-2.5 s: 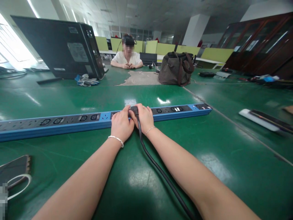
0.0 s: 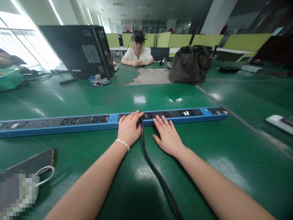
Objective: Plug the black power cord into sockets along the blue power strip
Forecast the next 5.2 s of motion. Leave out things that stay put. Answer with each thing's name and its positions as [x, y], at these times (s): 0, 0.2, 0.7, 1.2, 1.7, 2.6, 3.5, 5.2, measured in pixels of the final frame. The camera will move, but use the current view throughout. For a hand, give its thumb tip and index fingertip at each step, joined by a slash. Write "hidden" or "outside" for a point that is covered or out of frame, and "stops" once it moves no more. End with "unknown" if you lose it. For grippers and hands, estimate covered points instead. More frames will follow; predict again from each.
black power cord with plug: [149, 161] [147, 158] [144, 151] [146, 156] [148, 163] [103, 165] [107, 172] [87, 167]
left hand: [141, 122]/[143, 113] [144, 121]/[142, 114] [139, 120]/[142, 114] [143, 126]/[147, 120] [146, 124]/[148, 117] [113, 122]/[113, 114] [116, 126]/[117, 119] [71, 121]/[68, 114]
right hand: [154, 134]/[152, 119] [152, 128]/[152, 116] [145, 122]/[150, 111] [150, 130]/[156, 117] stops

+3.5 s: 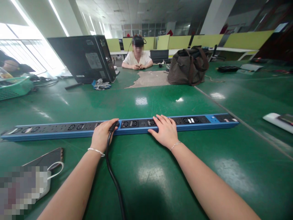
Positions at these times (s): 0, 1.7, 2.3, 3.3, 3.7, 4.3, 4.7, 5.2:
black power cord with plug: [109, 168] [92, 164] [87, 168] [81, 171] [80, 172] [81, 172] [80, 171] [76, 169]
left hand: [117, 127]/[118, 120] [77, 123]/[75, 117] [81, 123]/[76, 121] [85, 124]/[81, 120] [87, 124]/[83, 119] [89, 126]/[85, 121] [88, 125]/[84, 121] [81, 123]/[74, 118]

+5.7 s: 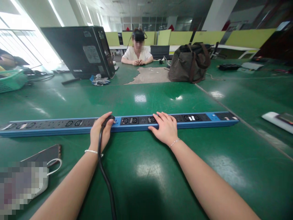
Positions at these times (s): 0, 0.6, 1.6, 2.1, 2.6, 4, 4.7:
black power cord with plug: [100, 164] [103, 165] [107, 164] [107, 164] [96, 158] [138, 162] [146, 163]
left hand: [112, 120]/[111, 114] [116, 121]/[114, 113] [118, 124]/[117, 115] [116, 123]/[117, 116] [103, 118]/[99, 110] [142, 121]/[143, 113] [145, 122]/[147, 115]
right hand: [150, 126]/[154, 115] [149, 126]/[153, 115] [143, 135]/[139, 121] [144, 135]/[138, 123] unknown

